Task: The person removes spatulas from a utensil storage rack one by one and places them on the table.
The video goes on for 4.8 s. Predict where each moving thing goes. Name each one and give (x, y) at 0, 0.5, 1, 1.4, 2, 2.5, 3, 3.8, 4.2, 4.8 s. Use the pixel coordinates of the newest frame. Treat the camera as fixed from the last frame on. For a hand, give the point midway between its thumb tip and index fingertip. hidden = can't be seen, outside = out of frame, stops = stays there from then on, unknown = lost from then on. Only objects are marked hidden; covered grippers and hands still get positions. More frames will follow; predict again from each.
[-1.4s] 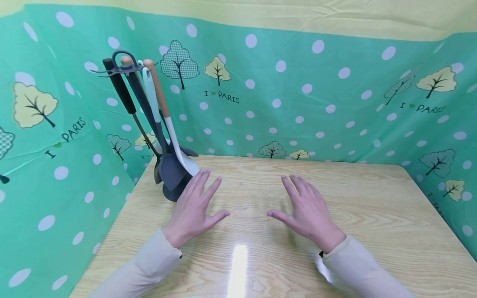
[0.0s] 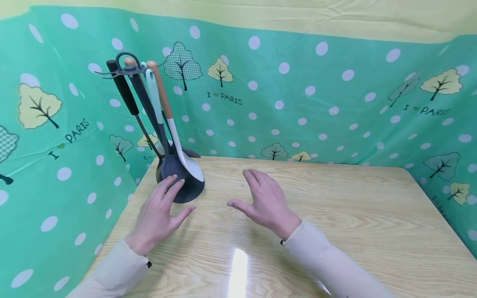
dark spatula with mint handle: (162, 130) (162, 130) (162, 130) (162, 130) (162, 130) (163, 129) (163, 130) (168, 131) (172, 132) (177, 132)
white spatula with wooden handle: (172, 125) (172, 125) (172, 125) (172, 125) (172, 125) (172, 123) (172, 125) (174, 125) (178, 125) (183, 126)
left hand: (184, 195) (172, 187) (157, 167) (152, 151) (156, 141) (159, 141) (161, 142) (163, 143) (166, 145) (170, 146)
right hand: (234, 187) (205, 184) (181, 169) (171, 158) (160, 145) (157, 144) (158, 147) (164, 149) (168, 148) (174, 149)

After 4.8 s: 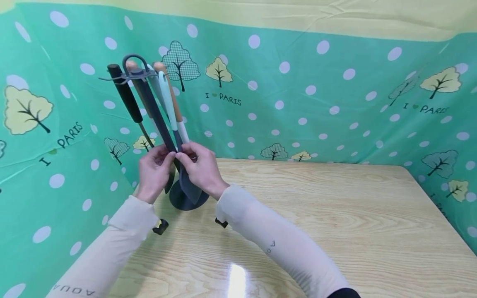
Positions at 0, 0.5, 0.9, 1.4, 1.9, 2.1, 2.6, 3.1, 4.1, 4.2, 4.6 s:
dark grey utensil rack: (165, 135) (172, 135) (176, 135) (181, 135) (187, 135) (190, 135) (196, 136) (199, 136) (210, 136) stops
dark spatula with mint handle: (176, 134) (183, 134) (188, 134) (192, 134) (199, 133) (203, 134) (208, 134) (212, 134) (223, 136) (224, 136) (227, 136)
white spatula with wooden handle: (182, 128) (188, 128) (193, 128) (198, 128) (205, 128) (208, 128) (213, 129) (217, 129) (227, 129) stops
left hand: (169, 148) (175, 149) (180, 149) (184, 150) (190, 150) (193, 150) (198, 151) (201, 150) (211, 151) stops
right hand: (173, 152) (179, 152) (183, 151) (189, 151) (197, 152) (199, 151) (205, 152) (209, 152) (219, 152) (221, 153) (224, 152)

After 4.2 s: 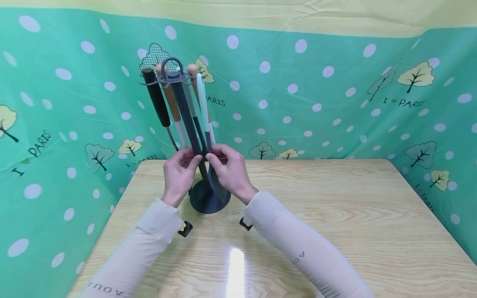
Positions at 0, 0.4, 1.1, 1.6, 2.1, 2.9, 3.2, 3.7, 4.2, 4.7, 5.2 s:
dark spatula with mint handle: (207, 137) (210, 136) (208, 136) (209, 135) (214, 134) (230, 143) (237, 147) (260, 153) (277, 157) (300, 162) (324, 168)
right hand: (204, 153) (206, 153) (203, 152) (204, 152) (205, 151) (219, 161) (226, 166) (248, 171) (267, 173) (290, 176) (315, 182)

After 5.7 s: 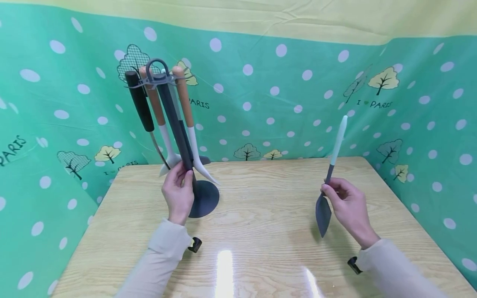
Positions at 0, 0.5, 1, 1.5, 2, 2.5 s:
dark spatula with mint handle: (330, 172) (348, 177) (358, 182) (366, 186) (371, 191) (373, 194)
right hand: (323, 186) (344, 190) (356, 193) (364, 195) (370, 198) (372, 201)

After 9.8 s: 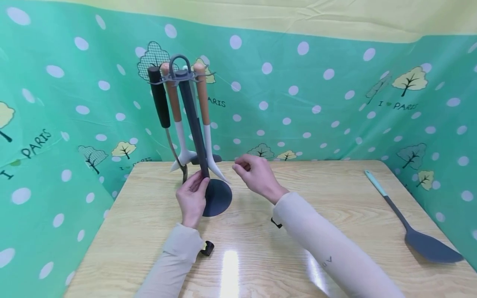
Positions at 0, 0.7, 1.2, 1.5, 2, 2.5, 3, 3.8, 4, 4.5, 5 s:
white spatula with wooden handle: (207, 132) (207, 132) (208, 132) (209, 132) (211, 133) (213, 134) (214, 136) (214, 136) (214, 137) (215, 137) (218, 136)
right hand: (230, 166) (210, 150) (202, 149) (203, 151) (207, 153) (208, 155) stops

